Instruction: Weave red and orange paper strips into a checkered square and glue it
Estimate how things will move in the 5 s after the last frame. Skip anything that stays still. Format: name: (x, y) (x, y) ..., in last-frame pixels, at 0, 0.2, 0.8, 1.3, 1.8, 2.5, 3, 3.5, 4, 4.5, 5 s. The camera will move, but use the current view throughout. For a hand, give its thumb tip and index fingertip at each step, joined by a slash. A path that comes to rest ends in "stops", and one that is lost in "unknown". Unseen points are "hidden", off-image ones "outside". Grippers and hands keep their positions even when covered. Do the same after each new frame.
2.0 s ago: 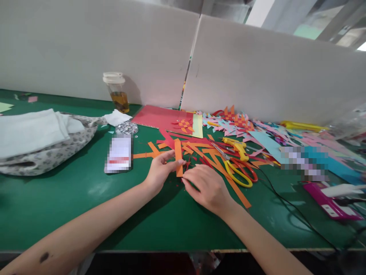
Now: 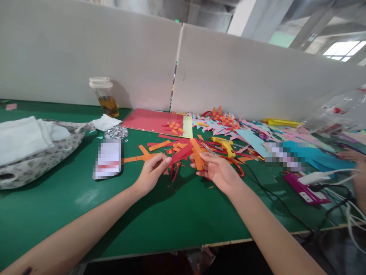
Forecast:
folded red paper strip: (181, 154) (181, 154) (186, 156) (183, 156) (185, 153) (192, 156) (180, 155) (176, 153) (177, 153) (139, 132) (148, 137)
folded orange paper strip: (197, 154) (196, 155) (184, 170) (186, 165) (183, 171) (190, 176) (192, 171) (186, 172) (187, 171) (161, 133) (168, 140)
folded red paper strip: (175, 172) (175, 172) (175, 172) (175, 172) (175, 172) (175, 172) (175, 172) (175, 172) (175, 172) (165, 170) hidden
left hand: (170, 159)/(168, 168) (170, 159)/(168, 168) (173, 162)/(170, 167) (171, 156)/(172, 154) (176, 163)/(173, 151) (177, 165)/(175, 152) (178, 167)/(177, 162) (176, 162)/(174, 164) (177, 168)/(173, 159) (150, 141)/(143, 140) (156, 146)/(150, 144)
right hand: (200, 155)/(199, 155) (201, 155)/(201, 155) (187, 172)/(191, 173) (189, 169)/(193, 171) (185, 164)/(190, 164) (182, 167)/(184, 166) (186, 168)/(182, 169) (185, 169)/(181, 171) (186, 167)/(183, 169) (172, 164)/(172, 166) (157, 167)/(162, 168)

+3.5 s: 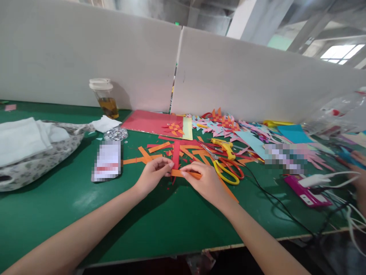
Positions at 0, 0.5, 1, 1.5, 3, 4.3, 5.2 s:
folded red paper strip: (176, 155) (177, 155) (139, 134) (148, 139) (149, 139) (182, 156) (186, 162)
folded orange paper strip: (186, 174) (187, 173) (160, 134) (168, 142) (171, 143) (186, 182) (188, 182)
folded orange paper strip: hidden hidden (152, 166) (153, 166) (189, 152) (198, 146) (203, 147)
folded red paper strip: (174, 179) (174, 179) (170, 173) hidden (184, 173) stops
left hand: (176, 164)/(174, 166) (177, 171)/(172, 161) (149, 143)/(143, 142) (156, 148)/(150, 146) (159, 151)/(153, 149) (176, 166)/(174, 162) (177, 171)/(175, 167)
right hand: (185, 171)/(181, 173) (186, 169)/(183, 172) (172, 166)/(172, 168) (157, 168)/(162, 170) (193, 159)/(194, 162) (201, 152)/(201, 155) (204, 151)/(203, 152)

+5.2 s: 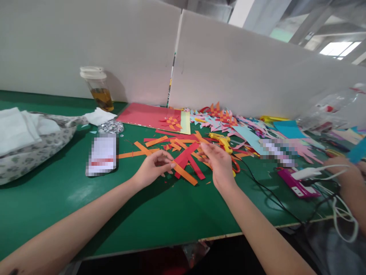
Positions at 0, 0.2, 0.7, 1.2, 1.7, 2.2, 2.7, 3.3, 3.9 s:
folded red paper strip: (184, 155) (184, 154) (180, 152) (180, 147) (180, 150) (180, 148) (180, 148) (180, 150) (181, 151)
folded orange paper strip: (202, 141) (204, 148) (196, 142) (203, 136) (203, 137) (202, 138) (200, 140) (197, 145) (199, 142)
right hand: (203, 144)/(201, 145) (207, 144)/(206, 154) (204, 147)/(203, 151) (212, 143)/(211, 147) (212, 144)/(211, 146) (211, 145)/(210, 147) (208, 147)/(207, 149) (204, 147)/(203, 150) (206, 146)/(204, 147)

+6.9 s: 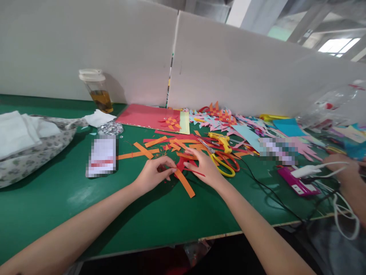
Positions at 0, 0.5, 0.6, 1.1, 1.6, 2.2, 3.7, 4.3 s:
folded orange paper strip: (185, 183) (185, 177) (184, 175) (185, 176) (184, 175) stops
folded orange paper strip: (184, 147) (186, 152) (184, 152) (189, 160) (190, 161) (194, 170) (192, 164) (187, 162)
right hand: (186, 162)/(185, 148) (188, 160)/(189, 153) (187, 161)/(190, 155) (183, 163)/(188, 155) (183, 163)/(185, 157) (186, 158)/(194, 152) (187, 158)/(198, 155) (185, 165)/(193, 156)

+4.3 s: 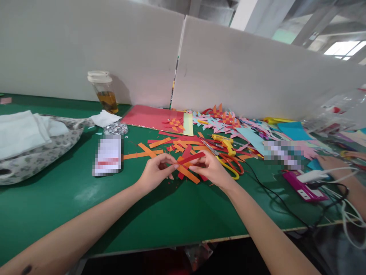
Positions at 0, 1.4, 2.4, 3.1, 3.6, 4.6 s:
folded red paper strip: (190, 158) (191, 158) (190, 162) (188, 166) (187, 166) (191, 162)
folded orange paper strip: (189, 175) (189, 184) (189, 188) (190, 185) (191, 187) (194, 184)
folded orange paper strip: (192, 163) (196, 182) (194, 181) (193, 180) (193, 183) (199, 178)
left hand: (179, 165)/(175, 164) (184, 170)/(180, 170) (184, 172)/(181, 169) (180, 168)/(182, 169) (178, 170)/(181, 171) (185, 174)/(183, 160)
right hand: (190, 166)/(197, 158) (187, 163)/(203, 160) (193, 159)/(208, 157) (188, 165)/(196, 166) (186, 167)/(193, 167) (197, 155)/(212, 158)

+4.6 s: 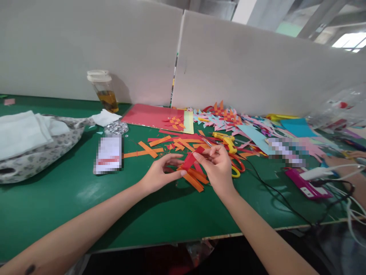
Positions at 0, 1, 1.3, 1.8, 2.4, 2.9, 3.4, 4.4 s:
folded red paper strip: (190, 160) (182, 147) (184, 149) (185, 149) (183, 150) (185, 155) (187, 157) (190, 159)
folded orange paper strip: (193, 182) (188, 174) (188, 175) (190, 176) (189, 177) (188, 175) (191, 180) (190, 185)
folded orange paper strip: (198, 176) (188, 163) (189, 164) (191, 165) (189, 167) (190, 167) (194, 172) (194, 179)
left hand: (184, 172)/(183, 158) (179, 162)/(177, 159) (180, 163)/(178, 160) (179, 159)/(178, 160) (179, 161)/(178, 162) (180, 163)/(178, 163) (182, 165)/(182, 165) (186, 174)/(180, 170)
right hand: (196, 153)/(212, 155) (187, 162)/(201, 161) (186, 163)/(198, 162) (184, 167)/(197, 163) (185, 171)/(195, 165) (189, 170)/(195, 162) (185, 168)/(188, 162) (188, 163)/(194, 155)

